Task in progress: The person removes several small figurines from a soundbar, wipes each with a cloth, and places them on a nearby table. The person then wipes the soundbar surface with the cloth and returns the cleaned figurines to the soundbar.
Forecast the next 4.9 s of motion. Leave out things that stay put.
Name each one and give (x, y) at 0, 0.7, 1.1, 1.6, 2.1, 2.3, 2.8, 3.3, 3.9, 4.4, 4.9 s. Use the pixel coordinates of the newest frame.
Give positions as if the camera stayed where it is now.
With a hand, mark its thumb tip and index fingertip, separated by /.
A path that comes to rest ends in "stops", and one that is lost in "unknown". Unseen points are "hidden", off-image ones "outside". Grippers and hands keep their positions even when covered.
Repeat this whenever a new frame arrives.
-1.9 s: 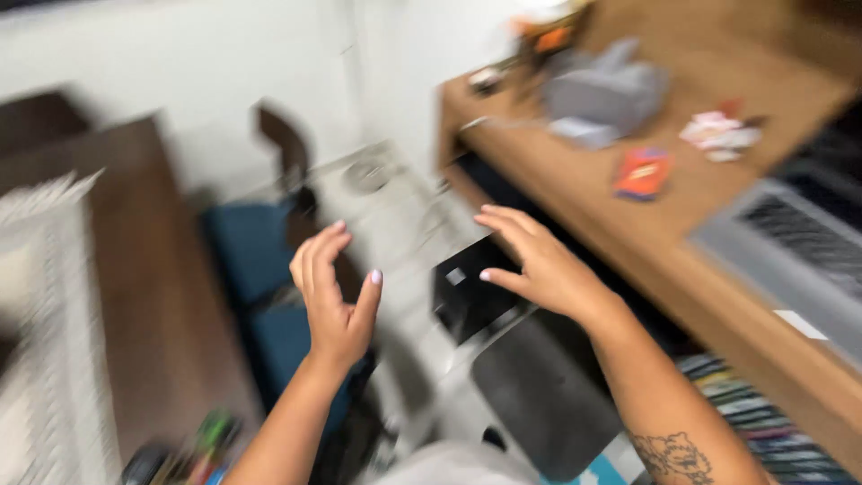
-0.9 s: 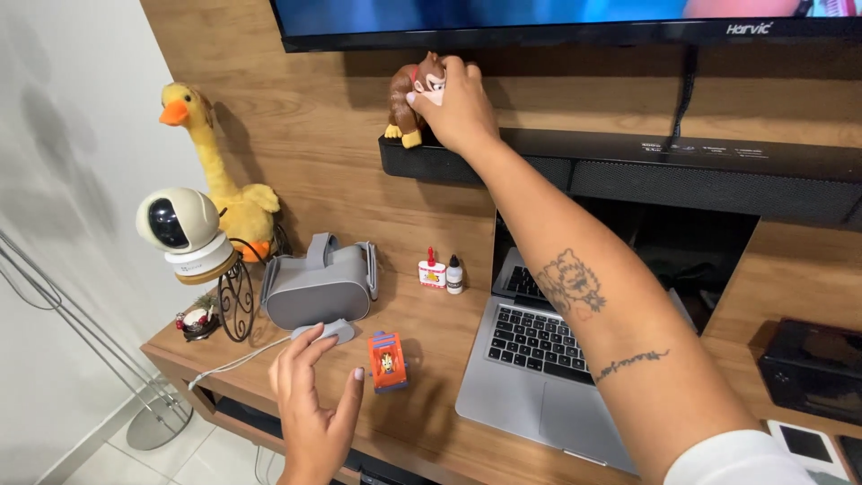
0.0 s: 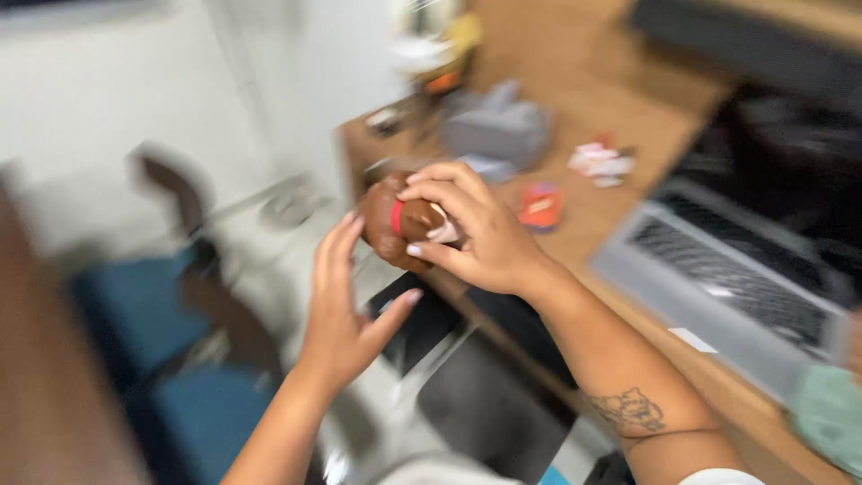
brown Donkey Kong figurine: (404, 220) outside outside outside outside outside hidden hidden hidden hidden hidden
green cleaning cloth: (828, 420) (828, 420) (828, 420) (828, 420) (828, 420) (828, 420) (828, 420) outside outside outside (720, 19)
left hand: (413, 293)/(361, 220) outside outside outside outside (318, 452)/(290, 483) (592, 386)/(572, 400) (754, 326)/(746, 333) (794, 48)/outside (783, 42)/outside (683, 32)/outside
right hand: (412, 244)/(406, 197) outside outside/(24, 475) outside (301, 404)/(296, 382) (428, 385)/(429, 366) outside outside outside outside outside

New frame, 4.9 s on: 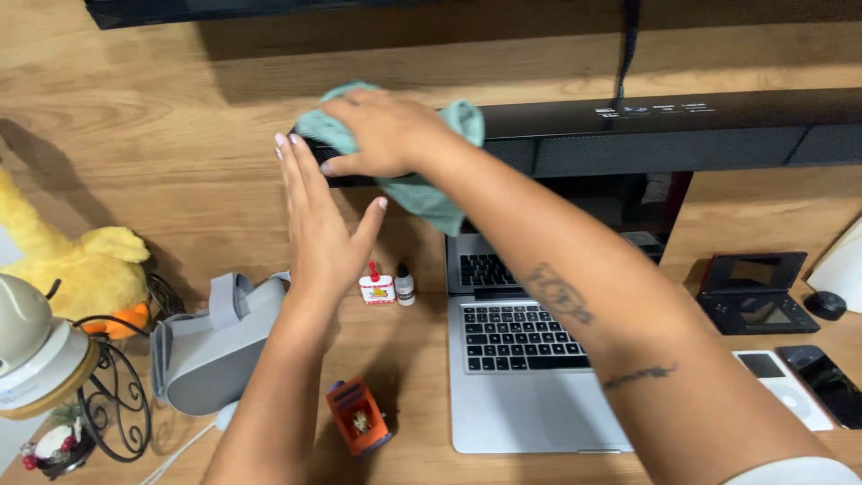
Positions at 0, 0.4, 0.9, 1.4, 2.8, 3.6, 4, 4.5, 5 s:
green cleaning cloth: (404, 155) (392, 149) (682, 149) outside outside outside (812, 153) outside (794, 153)
left hand: (381, 197)/(293, 141) (386, 188)/(297, 133) (631, 160)/(607, 96) (693, 163)/(645, 111) (683, 178)/(646, 116) (695, 177)/(648, 116) (689, 175)/(642, 116) (693, 177)/(646, 120) (680, 182)/(646, 116)
right hand: (326, 171)/(321, 107) (350, 182)/(307, 127) (626, 147)/(634, 104) outside outside outside (784, 185)/(853, 117) (849, 173)/outside (775, 177)/(823, 126)

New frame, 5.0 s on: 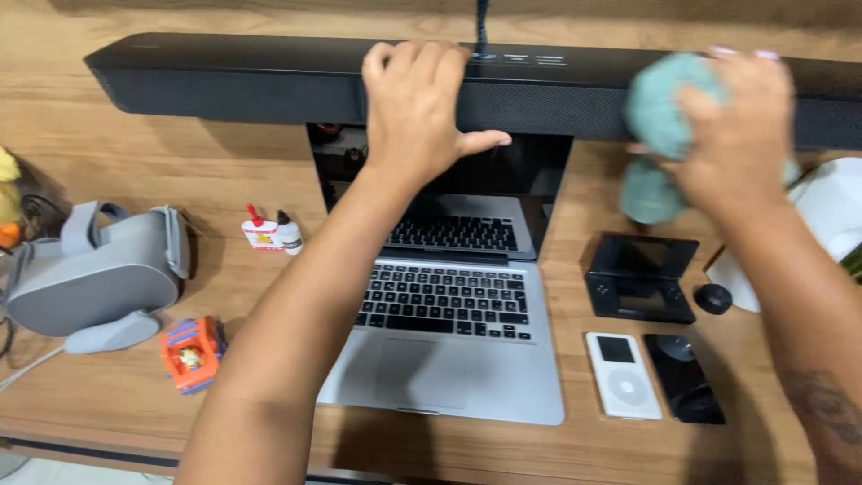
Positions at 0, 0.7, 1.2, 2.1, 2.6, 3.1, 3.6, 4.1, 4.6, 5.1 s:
green cleaning cloth: (667, 128) (186, 95) (205, 127) (219, 130) (279, 115) (255, 112) (234, 108) (216, 110) (213, 119) (268, 133)
left hand: (510, 145)/(459, 61) (205, 232)/(174, 188) (22, 270)/outside (96, 218)/(71, 183) (163, 86)/(127, 45) (158, 83)/(124, 38) (157, 82)/(121, 35) (157, 84)/(115, 38) stops
right hand: (629, 152)/(679, 96) (188, 107)/(139, 82) (95, 67)/(120, 46) (215, 141)/(171, 121) (193, 47)/(242, 37) unknown

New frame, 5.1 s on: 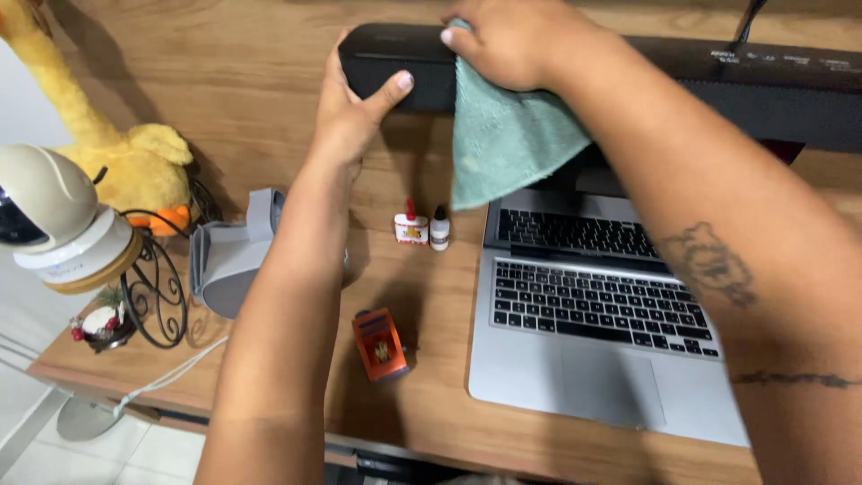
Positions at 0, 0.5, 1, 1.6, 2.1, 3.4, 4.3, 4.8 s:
green cleaning cloth: (505, 128) (575, 265) (660, 289) (633, 270) (618, 23) (649, 37) outside outside
left hand: (405, 75)/(358, 27) (537, 208)/(480, 109) (618, 272)/(571, 191) (618, 254)/(580, 200) (485, 90)/(417, 5) (507, 84)/(442, 46) (730, 145)/(760, 58) (686, 128)/(703, 70)
right hand: (444, 32)/(446, 27) (531, 171)/(519, 130) (650, 283)/(672, 204) (630, 270)/(641, 221) (609, 37)/outside (661, 58)/(626, 27) outside outside

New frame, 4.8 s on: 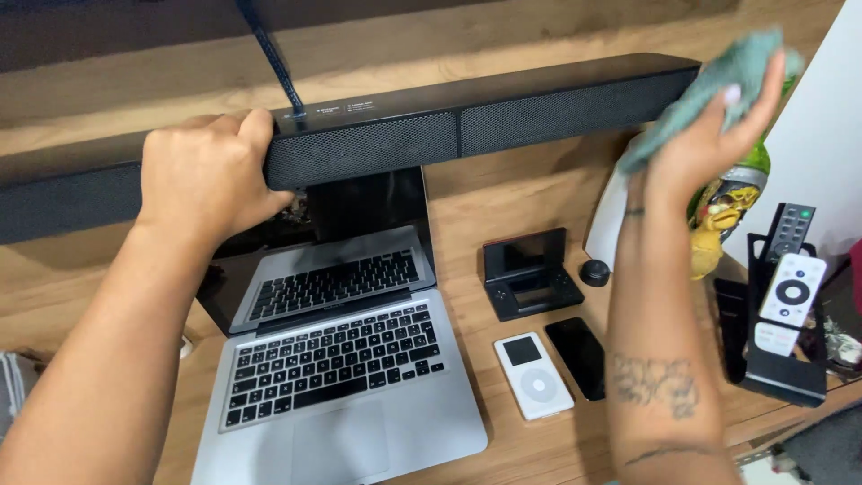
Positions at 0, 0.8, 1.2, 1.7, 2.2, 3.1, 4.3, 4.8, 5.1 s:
green cleaning cloth: (707, 97) (434, 175) (563, 148) (411, 193) (555, 162) (188, 257) (62, 279) (49, 188) outside
left hand: (283, 193)/(246, 146) (282, 183)/(246, 136) (282, 190)/(245, 140) (279, 218)/(240, 138) (181, 190)/(130, 158) outside outside outside outside
right hand: (728, 89)/(775, 59) (468, 159)/(458, 148) (583, 129)/(579, 117) (451, 171)/(419, 164) (577, 143)/(575, 138) (196, 234)/(161, 227) (75, 254)/(42, 251) (30, 252)/(23, 209) outside

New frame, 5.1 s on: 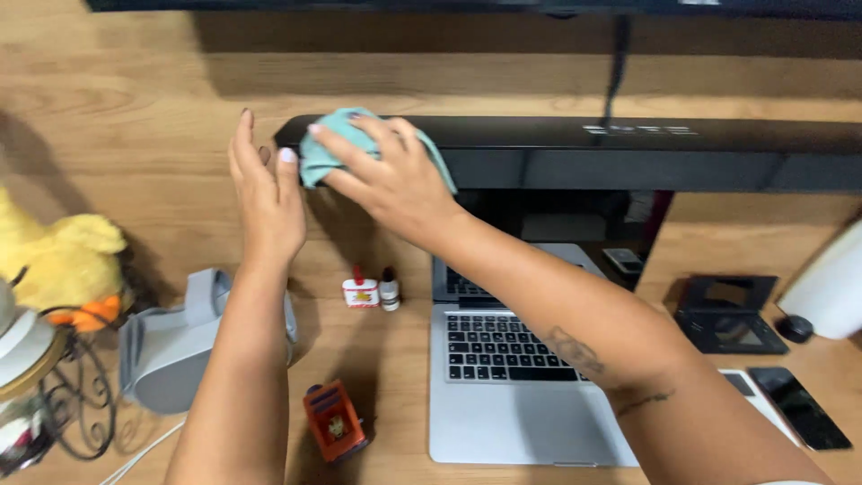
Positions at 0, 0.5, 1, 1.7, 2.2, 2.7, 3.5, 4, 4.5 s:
green cleaning cloth: (357, 145) (294, 153) (576, 163) (585, 157) outside outside (512, 128) (309, 142) (546, 161)
left hand: (278, 151)/(246, 110) (230, 181)/(217, 163) (329, 158)/(270, 139) (507, 179)/(487, 128) (550, 169)/(503, 139) (560, 170)/(509, 138) (528, 199)/(464, 127) (415, 248)/(332, 175) (473, 340)/(446, 247)
right hand: (328, 180)/(326, 174) (286, 191)/(288, 191) (557, 202)/(553, 195) (561, 187)/(548, 170) (846, 169)/outside outside (461, 131)/(466, 112) (311, 163)/(273, 149) (544, 171)/(516, 175)

